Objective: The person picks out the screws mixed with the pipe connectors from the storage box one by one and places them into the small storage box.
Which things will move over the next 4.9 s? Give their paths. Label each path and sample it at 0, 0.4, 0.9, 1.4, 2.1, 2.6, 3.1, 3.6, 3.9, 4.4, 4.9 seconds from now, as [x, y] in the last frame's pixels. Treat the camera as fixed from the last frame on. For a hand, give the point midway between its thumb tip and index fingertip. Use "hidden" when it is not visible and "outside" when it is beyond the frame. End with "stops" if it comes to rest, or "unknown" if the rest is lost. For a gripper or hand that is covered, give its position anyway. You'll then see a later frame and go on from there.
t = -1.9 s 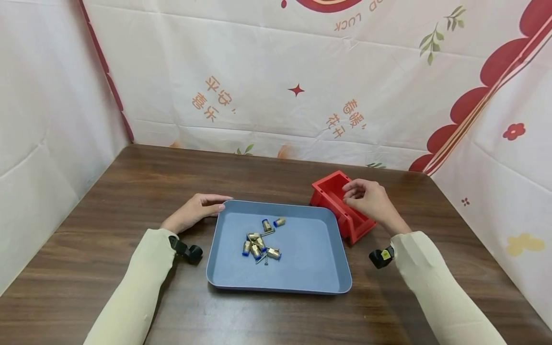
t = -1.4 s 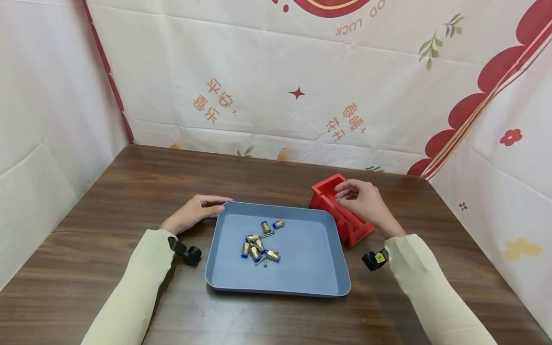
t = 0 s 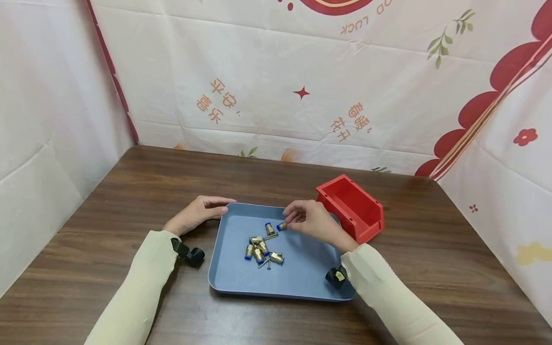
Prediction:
thin metal screw: [272, 238] [272, 238] [272, 238] [272, 238] [273, 236] [287, 230] [300, 222] [317, 212] [326, 209] [342, 203] [351, 202]
right hand: [295, 222] [287, 230] [283, 234] [283, 236] [284, 235] [298, 227] [313, 221] [330, 211] [341, 206] [355, 202] [364, 201]

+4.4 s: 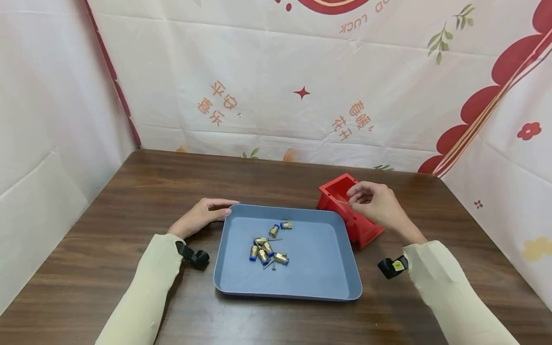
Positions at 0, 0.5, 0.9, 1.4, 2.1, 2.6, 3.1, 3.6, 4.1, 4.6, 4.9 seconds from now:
thin metal screw: [345, 202] [354, 201] [357, 201] hidden hidden hidden hidden hidden hidden hidden hidden
right hand: [358, 201] [367, 199] [372, 199] [369, 200] [363, 197] [346, 195] [325, 196] [306, 207] [292, 228] [286, 235] [285, 237]

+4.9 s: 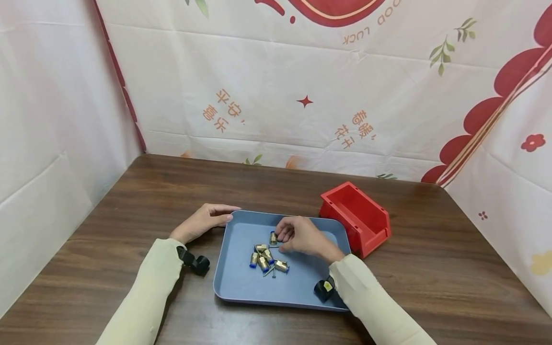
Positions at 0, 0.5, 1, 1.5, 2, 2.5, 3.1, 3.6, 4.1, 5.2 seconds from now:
thin metal screw: [275, 247] [274, 245] [275, 244] [279, 239] [285, 232] [298, 222] [318, 213] [334, 209] [350, 209] hidden
right hand: [285, 243] [285, 244] [286, 242] [290, 237] [295, 231] [310, 221] [330, 210] [347, 208] [363, 207] [369, 208]

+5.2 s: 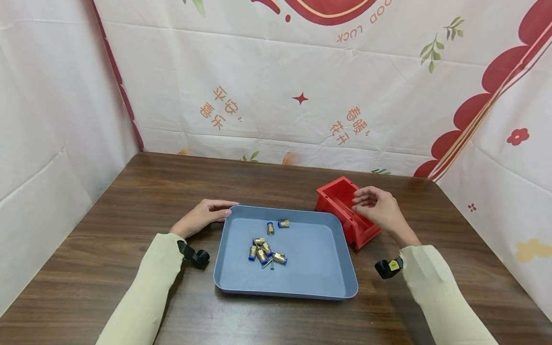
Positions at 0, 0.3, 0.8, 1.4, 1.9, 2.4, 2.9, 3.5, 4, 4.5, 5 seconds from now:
right hand: [363, 201] [360, 200] [349, 199] [339, 198] [334, 197] [318, 205] [305, 216] [295, 225] [286, 239] [284, 246] [286, 244]

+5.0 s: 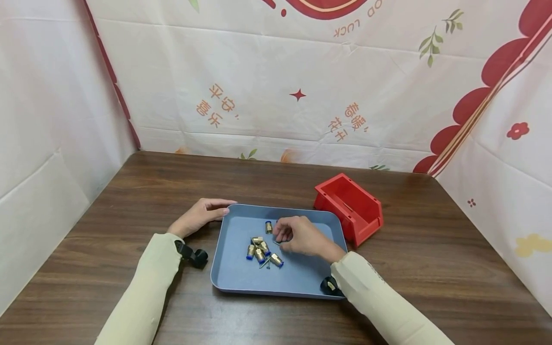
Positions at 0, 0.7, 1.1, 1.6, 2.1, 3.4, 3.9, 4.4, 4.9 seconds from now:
thin metal screw: [279, 242] [281, 242] [282, 241] [286, 229] [295, 221] [333, 200] [342, 201] [345, 202] hidden
right hand: [285, 242] [288, 240] [288, 237] [293, 229] [304, 220] [342, 196] [352, 198] [356, 199] [357, 200]

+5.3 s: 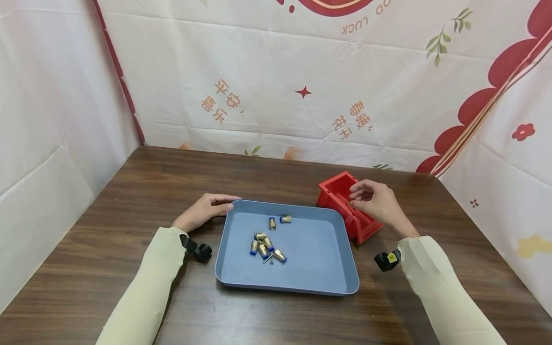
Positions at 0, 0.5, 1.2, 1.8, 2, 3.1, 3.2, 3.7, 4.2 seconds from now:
right hand: [360, 198] [349, 195] [315, 201] [295, 210] [290, 213] [274, 237] stops

